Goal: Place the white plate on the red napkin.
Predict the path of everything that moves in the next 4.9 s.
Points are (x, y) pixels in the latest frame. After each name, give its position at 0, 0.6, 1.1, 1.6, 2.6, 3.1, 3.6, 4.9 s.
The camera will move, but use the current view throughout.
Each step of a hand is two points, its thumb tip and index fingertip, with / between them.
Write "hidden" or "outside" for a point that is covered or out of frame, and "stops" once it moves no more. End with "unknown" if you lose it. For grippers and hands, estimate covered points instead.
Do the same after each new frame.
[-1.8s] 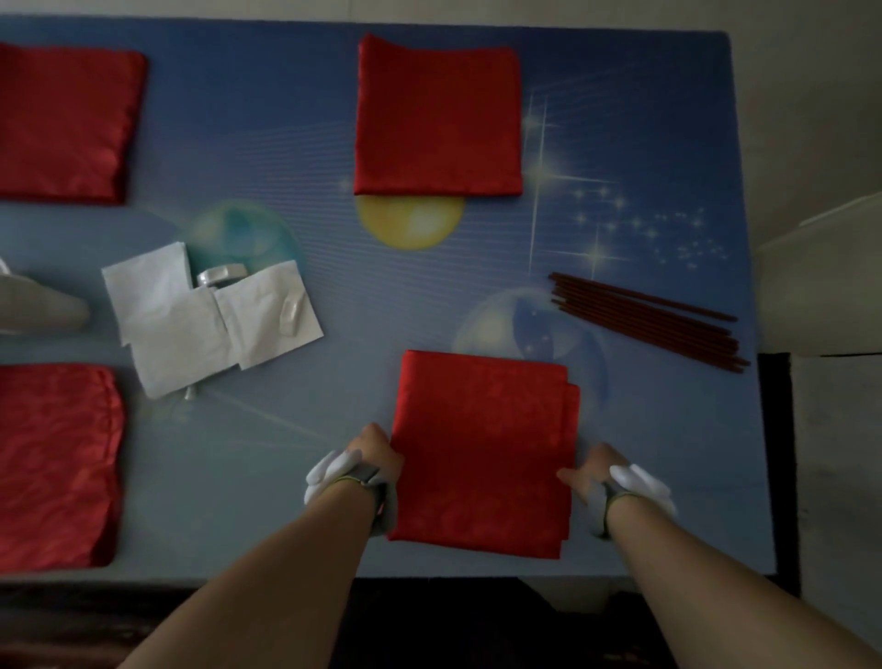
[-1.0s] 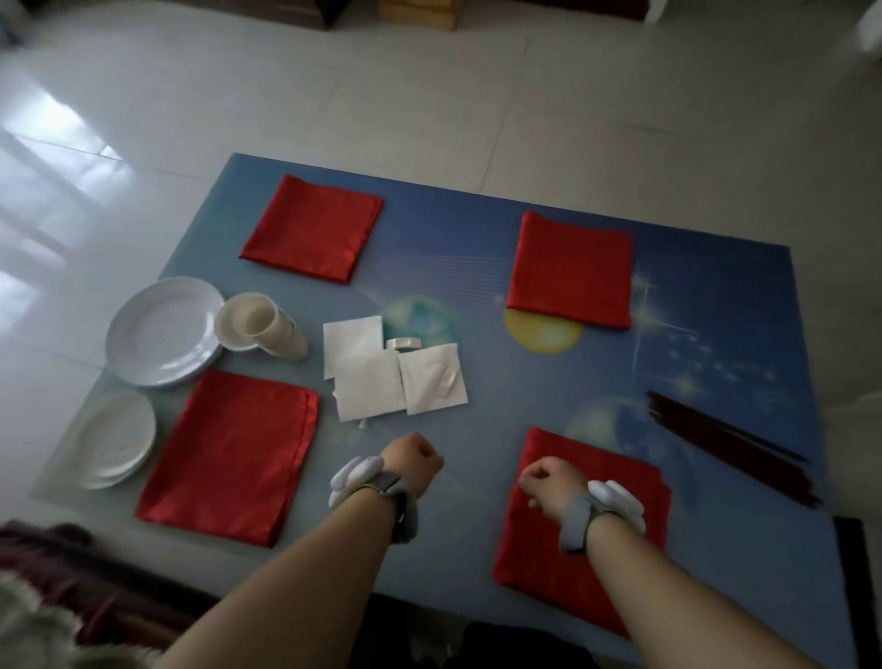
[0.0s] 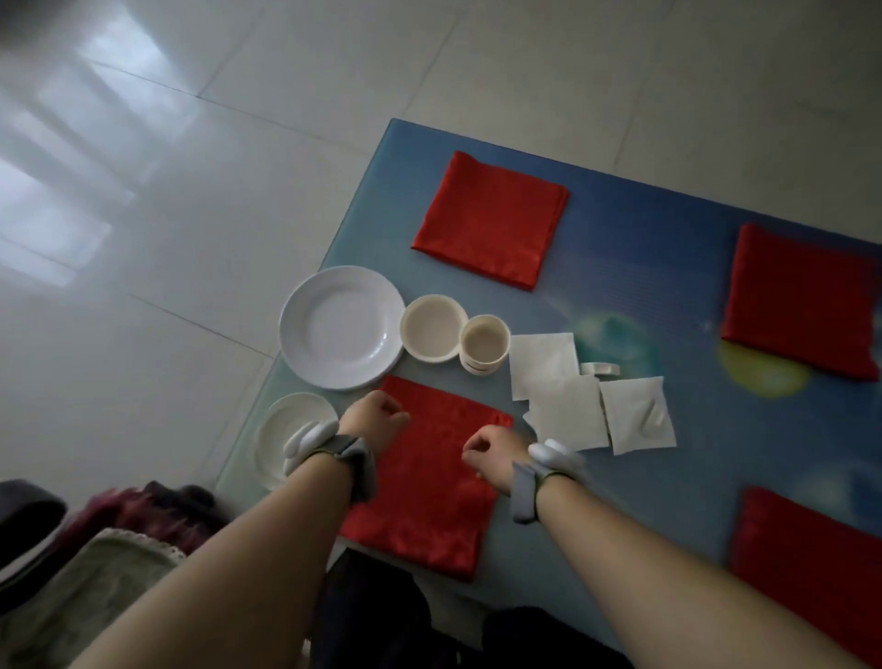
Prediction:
large white plate: (343, 327) (343, 327) (320, 317) (322, 276) (433, 240) (481, 224) stops
large white plate: hidden hidden hidden (253, 278) (366, 263) (410, 234) (615, 218) (792, 296)
large white plate: hidden hidden hidden (250, 284) (290, 258) (323, 221) (515, 239) (649, 360)
large white plate: hidden hidden hidden (205, 251) (268, 231) (293, 197) (483, 197) (694, 318)
left hand: (401, 411)/(395, 408) (291, 329)/(277, 327) (267, 312)/(256, 309) (255, 257)/(274, 271) (301, 249)/(312, 259) (331, 206)/(341, 222) (516, 203)/(508, 221) (673, 314)/(667, 337)
right hand: (456, 450)/(456, 455) (378, 372)/(382, 371) (346, 343)/(358, 375) (365, 312)/(378, 307) unknown

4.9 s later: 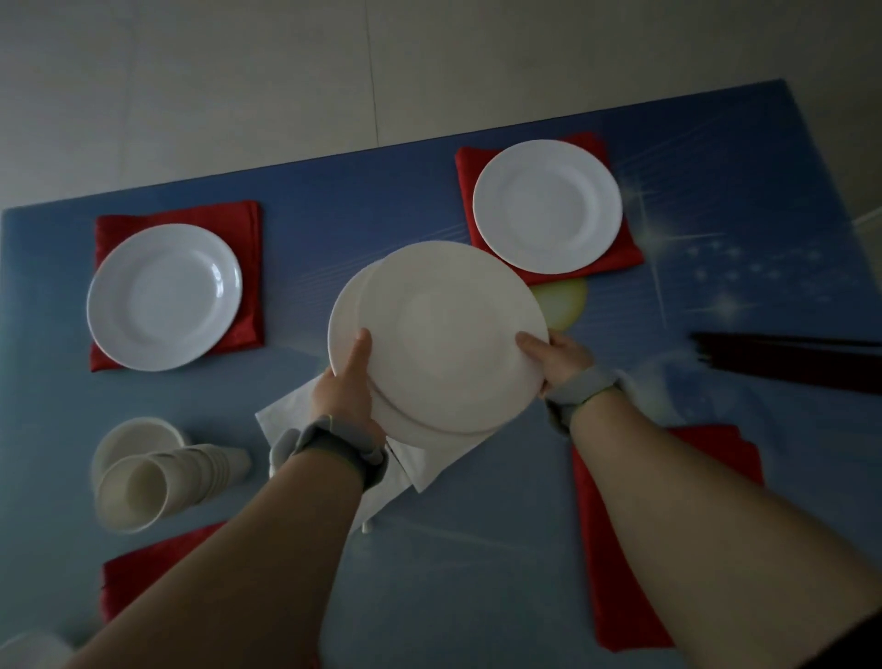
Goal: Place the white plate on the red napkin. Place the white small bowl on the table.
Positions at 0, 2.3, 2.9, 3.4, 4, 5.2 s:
large white plate: (452, 337) (663, 522) stops
large white plate: (350, 345) (241, 635) (198, 623) stops
small white saucer: (30, 652) (30, 652) (30, 652) outside (14, 665) outside
small white saucer: hidden hidden hidden hidden outside (222, 651)
left hand: (359, 332)/(370, 360) outside outside outside outside (123, 652)/(146, 649)
right hand: (519, 336)/(519, 331) (294, 663)/(278, 661) (198, 630)/(191, 630) (51, 649)/(79, 624) (44, 618)/(50, 618) (281, 599)/(284, 601)

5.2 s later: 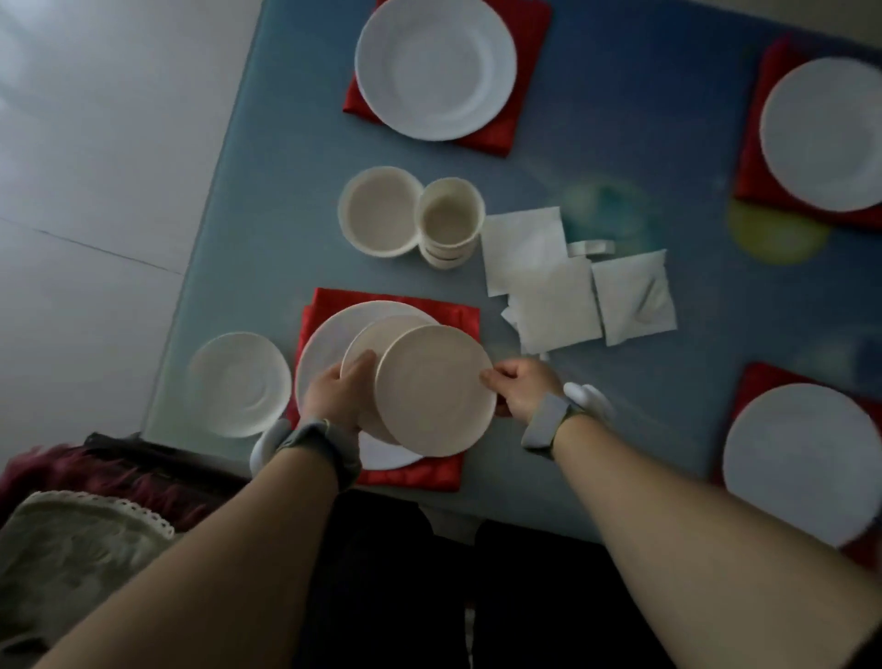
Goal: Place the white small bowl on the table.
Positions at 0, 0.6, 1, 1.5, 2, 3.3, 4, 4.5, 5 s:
small white saucer: (436, 390) (676, 438) (667, 441) (654, 441) (651, 476) stops
small white saucer: (367, 352) (588, 411) (583, 424) (568, 406) (579, 394) outside outside stops
small white saucer: hidden hidden hidden hidden hidden (863, 276) (805, 229) (617, 154) (579, 111)
left hand: (386, 346)/(395, 355) (646, 405)/(642, 407) (665, 416)/(659, 419) (580, 398)/(564, 407) (591, 395)/(574, 392) (846, 270)/(859, 264) (791, 239)/(785, 231) (587, 198)/(598, 191) (549, 231)/(543, 231)
right hand: (490, 373)/(485, 378) (711, 468)/(732, 476) (711, 464)/(717, 468) (703, 479)/(688, 474) (715, 496)/(704, 492) outside (879, 208)/outside (659, 171)/(660, 170) (601, 169)/(586, 170)

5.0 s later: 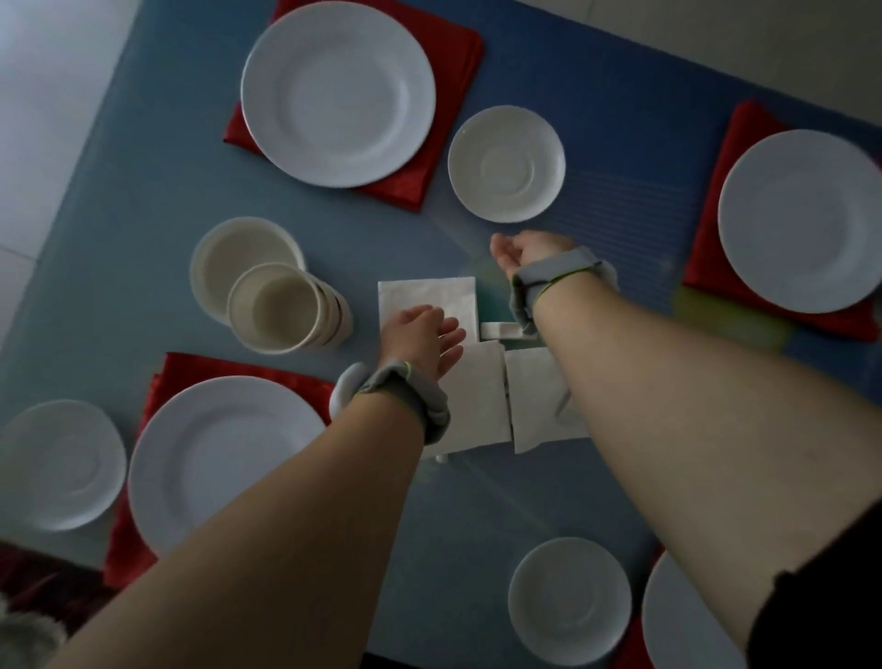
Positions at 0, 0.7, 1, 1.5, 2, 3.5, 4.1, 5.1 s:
small white bowl: (241, 262) (241, 262) (241, 262) (241, 262) (239, 274) (184, 619) (166, 309) (187, 313)
small white bowl: hidden hidden hidden hidden hidden outside (44, 466) (167, 524)
left hand: (438, 315)/(440, 309) (390, 405)/(397, 394) (349, 403)/(356, 390) (247, 341)/(267, 339) (230, 310)/(238, 310) (86, 583)/(151, 587) (28, 471)/(40, 437) (120, 468)/(157, 461)
right hand: (519, 238)/(507, 234) (460, 337)/(453, 348) (448, 344)/(443, 357) (409, 341)/(406, 348) (408, 348)/(404, 351) (274, 571)/(270, 570) (182, 354)/(200, 357) (228, 469)/(239, 458)

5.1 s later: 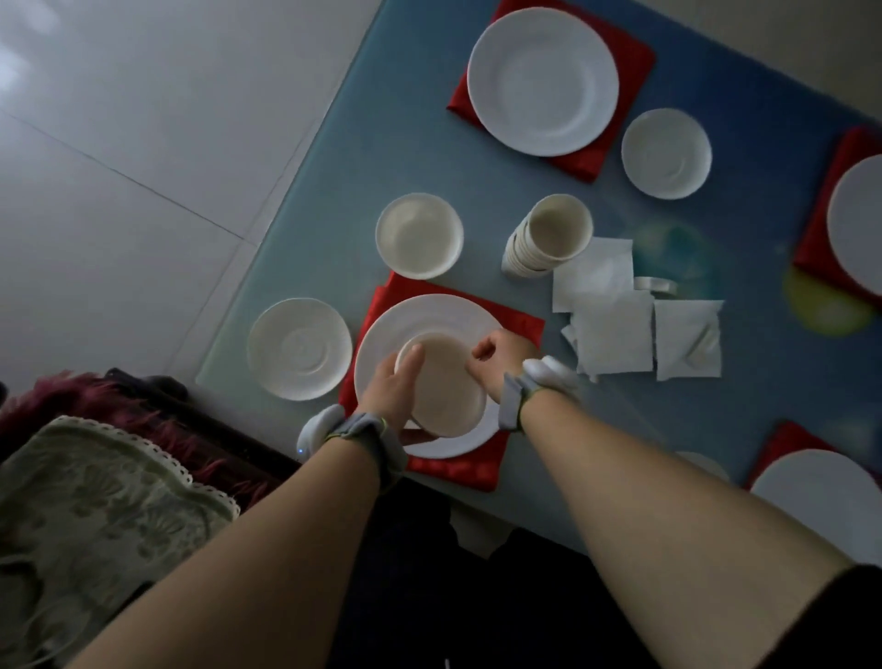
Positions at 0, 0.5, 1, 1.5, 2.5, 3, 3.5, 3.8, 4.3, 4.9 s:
small white bowl: (441, 383) (615, 429) (815, 401) (807, 390) stops
small white bowl: hidden hidden (690, 436) (709, 431) (762, 421) outside outside stops
small white bowl: hidden hidden hidden hidden hidden outside outside outside (729, 229) (623, 196)
left hand: (414, 337)/(410, 345) (589, 380)/(581, 385) (713, 407)/(700, 404) (746, 399)/(725, 397) (821, 391)/(800, 391) outside/(876, 338) outside/(881, 331) outside/(842, 303) (698, 287)/(699, 292) (565, 306)/(572, 309)
right hand: (465, 357)/(469, 351) (636, 417)/(633, 405) (822, 439)/(812, 425) (823, 433)/(806, 428) (836, 432)/(853, 429) outside outside outside (754, 253)/(752, 254) (642, 234)/(633, 226)

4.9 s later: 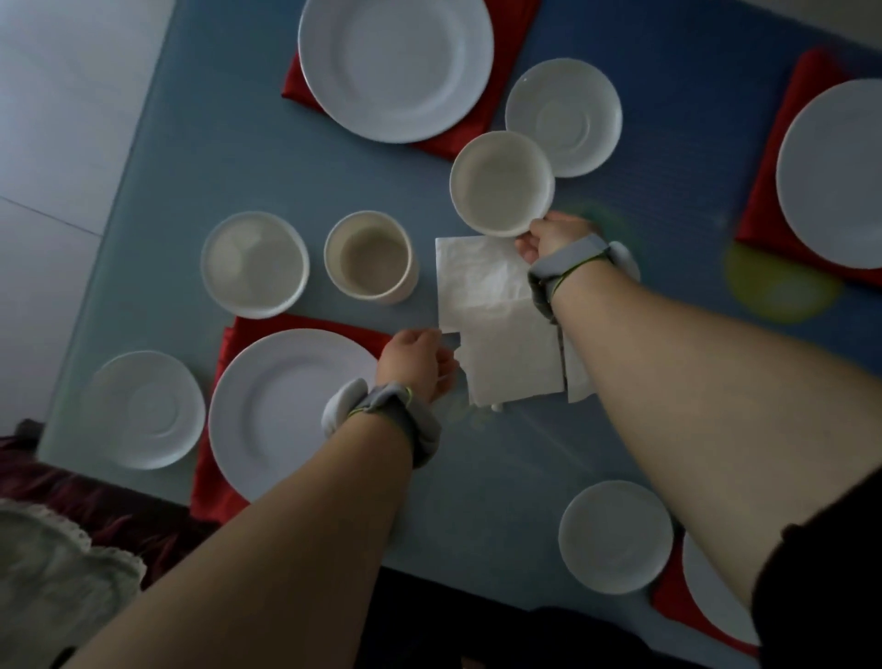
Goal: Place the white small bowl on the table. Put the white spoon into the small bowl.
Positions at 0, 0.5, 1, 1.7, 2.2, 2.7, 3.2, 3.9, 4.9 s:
white paper napkin: (511, 356) (511, 356) (517, 340) (600, 308) (628, 274) (606, 258) stops
white paper napkin: hidden hidden hidden (582, 360) (624, 343) (601, 345) (596, 339) (608, 315) (599, 362)
white paper napkin: (577, 372) (577, 372) (577, 372) (661, 336) (670, 342) (647, 340) stops
white plastic spoon: hidden hidden hidden (521, 376) hidden hidden hidden (550, 337) (503, 384)
white plastic spoon: hidden hidden hidden (538, 384) hidden hidden hidden (572, 351) (529, 396)
white plastic spoon: hidden hidden hidden hidden hidden hidden hidden (599, 377) (557, 374)
left hand: (435, 332)/(446, 334) (458, 372)/(467, 376) (502, 379)/(494, 368) (515, 392)/(502, 374) (557, 373)/(522, 349) (513, 363)/(531, 390) (547, 365)/(542, 374) (548, 360)/(560, 359) (503, 412)/(514, 403)
right hand: (532, 227)/(528, 216) (561, 325)/(551, 325) (534, 360)/(522, 389) (609, 344)/(615, 349) (600, 345)/(607, 318) (603, 337)/(600, 302) (597, 344)/(588, 334) (608, 343)/(597, 317) (570, 380)/(569, 369)

